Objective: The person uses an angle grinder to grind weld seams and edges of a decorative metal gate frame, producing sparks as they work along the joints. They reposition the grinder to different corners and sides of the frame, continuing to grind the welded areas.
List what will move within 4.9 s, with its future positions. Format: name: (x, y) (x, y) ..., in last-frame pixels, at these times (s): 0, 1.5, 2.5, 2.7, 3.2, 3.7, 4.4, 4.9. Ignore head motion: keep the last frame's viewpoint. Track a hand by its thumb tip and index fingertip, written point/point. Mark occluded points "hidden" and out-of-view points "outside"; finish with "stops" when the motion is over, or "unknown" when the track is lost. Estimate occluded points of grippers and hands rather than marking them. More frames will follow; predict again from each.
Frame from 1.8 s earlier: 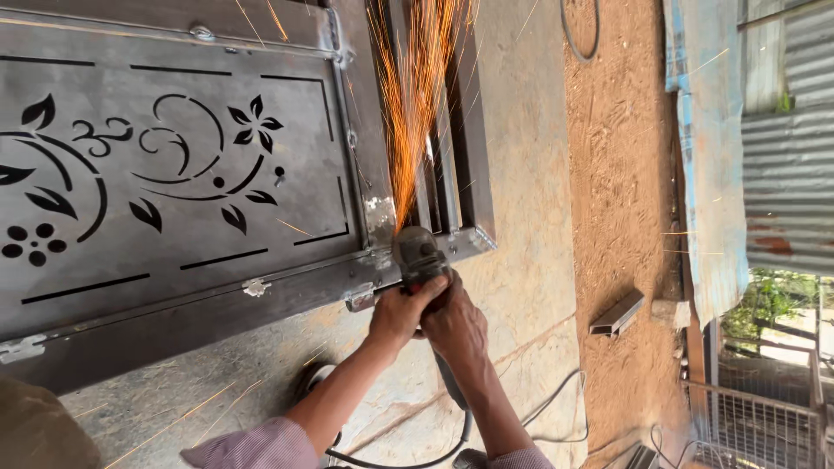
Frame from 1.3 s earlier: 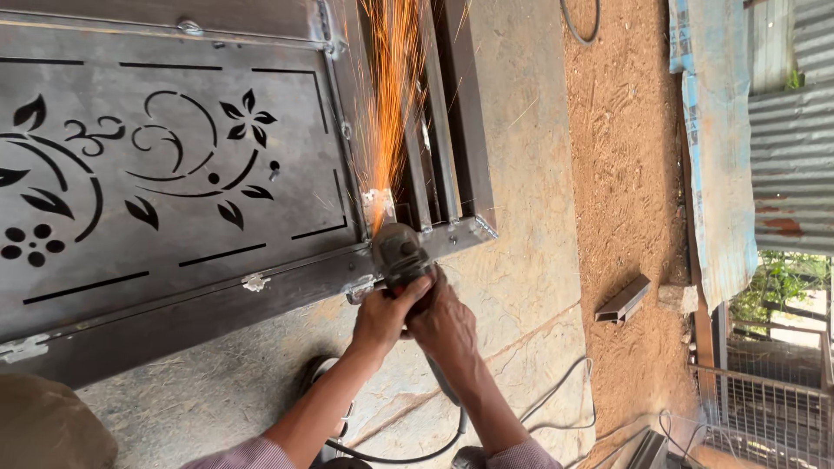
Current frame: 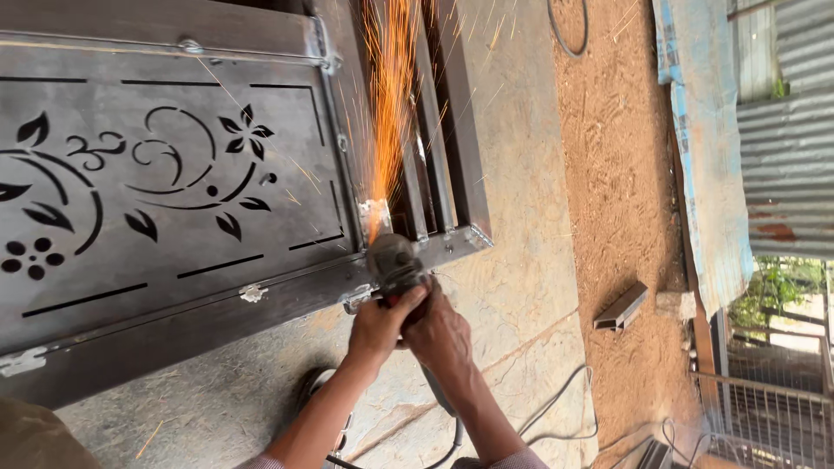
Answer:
corded angle grinder: (405, 287) (420, 285) (435, 282) (426, 285) (440, 281) (431, 282) (424, 284) (420, 269)
left hand: (422, 290)/(413, 298) (435, 286)/(424, 300) (447, 283)/(436, 302) (441, 287)/(428, 299) (453, 285)/(438, 309) (448, 284)/(433, 300) (437, 285)/(426, 307) (427, 272)/(416, 277)
right hand: (401, 313)/(430, 276) (419, 300)/(437, 278) (428, 297)/(450, 279) (424, 304)/(443, 279) (434, 297)/(454, 277) (428, 298)/(449, 280) (422, 304)/(443, 278) (414, 281)/(437, 266)

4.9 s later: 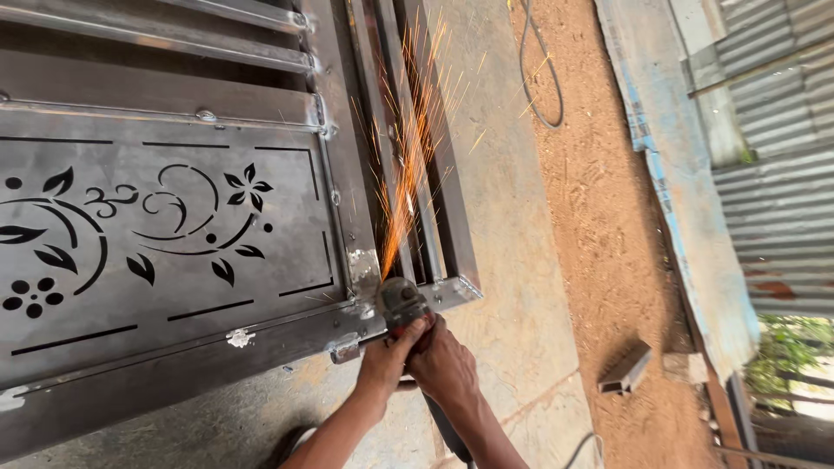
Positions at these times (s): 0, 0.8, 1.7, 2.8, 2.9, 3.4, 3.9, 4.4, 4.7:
left hand: (418, 325)/(408, 332) (416, 326)/(414, 361) (422, 339)/(421, 375) (406, 333)/(418, 344) (405, 333)/(417, 346) (406, 323)/(417, 324) stops
right hand: (406, 335)/(429, 321) (404, 340)/(421, 328) (410, 348)/(431, 322) (400, 339)/(421, 314) (397, 345)/(420, 317) (403, 338)/(422, 302) (401, 340)/(424, 297) stops

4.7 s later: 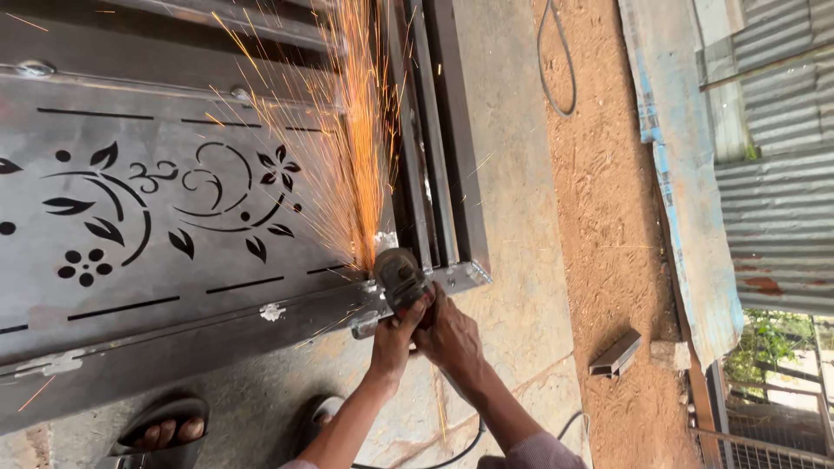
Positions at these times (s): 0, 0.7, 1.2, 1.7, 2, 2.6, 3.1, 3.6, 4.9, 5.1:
corded angle grinder: (410, 296) (407, 304) (413, 300) (413, 298) (417, 304) (421, 303) (419, 304) (418, 301) (412, 313) (420, 309)
left hand: (419, 304)/(423, 305) (416, 313)/(415, 305) (417, 310)/(421, 311) (417, 307)/(421, 306) (424, 308)/(432, 319) (427, 310)/(436, 319) (426, 311)/(433, 313) (426, 304)/(430, 301) (420, 312)/(433, 320) (423, 310)/(434, 330)
right hand: (415, 322)/(436, 279) (416, 315)/(437, 286) (411, 328)/(439, 288) (414, 327)/(440, 283) (418, 324)/(443, 290) (420, 325)/(446, 289) (423, 327)/(447, 287) (421, 321)/(445, 287) (409, 329)/(433, 301) (416, 324)/(440, 302)

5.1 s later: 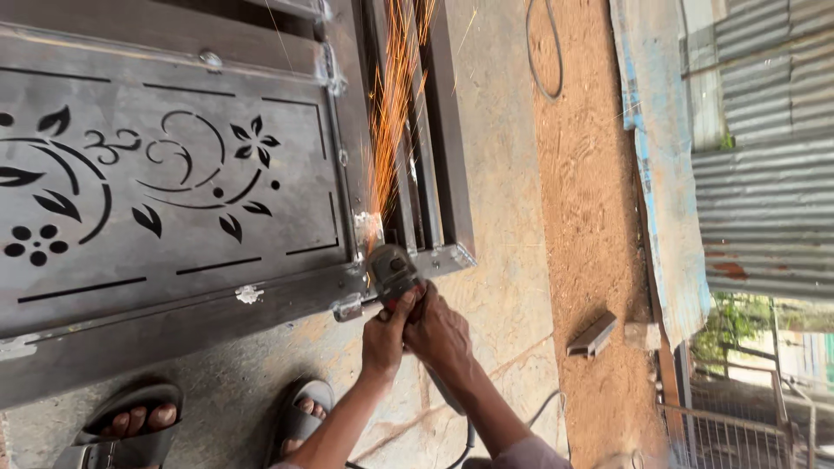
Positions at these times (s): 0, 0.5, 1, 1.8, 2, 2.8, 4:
corded angle grinder: (404, 292) (402, 288) (408, 296) (428, 279) (435, 270) (431, 285) (439, 296)
left hand: (407, 293)/(418, 313) (407, 291)/(418, 306) (421, 296)/(422, 321) (461, 276)/(445, 282) (457, 276)/(448, 288) (456, 284)/(446, 293) (464, 295)/(458, 312)
right hand: (400, 306)/(424, 284) (396, 309)/(423, 279) (409, 310)/(431, 288) (430, 292)/(445, 269) (434, 286)/(452, 267) (433, 298)/(452, 271) (436, 319)/(457, 285)

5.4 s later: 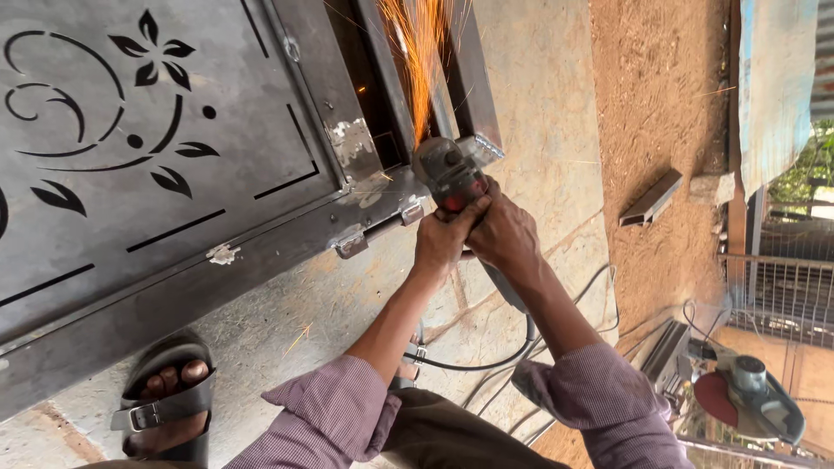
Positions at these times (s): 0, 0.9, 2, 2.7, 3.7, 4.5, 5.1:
corded angle grinder: (461, 194) (457, 189) (457, 186) (446, 183) (435, 158) (430, 155) (432, 143)
left hand: (489, 195)/(479, 206) (485, 188)/(471, 208) (484, 190)/(471, 197) (477, 182)/(471, 181) (467, 176)/(442, 152) (461, 174)/(439, 152) (464, 161)/(442, 140)
right hand: (464, 211)/(486, 173) (462, 204)/(479, 183) (457, 210)/(486, 165) (441, 221)/(474, 155) (428, 204)/(454, 126) (427, 197)/(446, 124) (426, 188)/(448, 113)

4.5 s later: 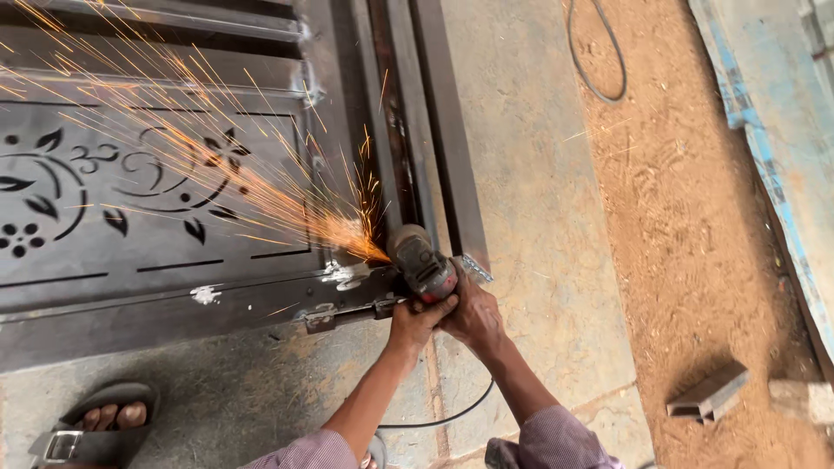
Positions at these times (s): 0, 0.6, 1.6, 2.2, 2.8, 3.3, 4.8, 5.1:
corded angle grinder: (434, 280) (437, 270) (460, 273) (472, 291) (478, 305) (482, 296) stops
left hand: (456, 299)/(444, 280) (461, 287)/(449, 270) (480, 278)/(474, 291) (493, 303)/(485, 319) (499, 316)/(489, 334) (500, 307)/(490, 325) (502, 302)/(495, 325) (502, 306)/(495, 330)
right hand: (428, 322)/(452, 256) (427, 312)/(455, 247) (445, 289)/(477, 277) (464, 316)/(495, 291) (468, 326)/(503, 296) (463, 315)/(502, 297) stops

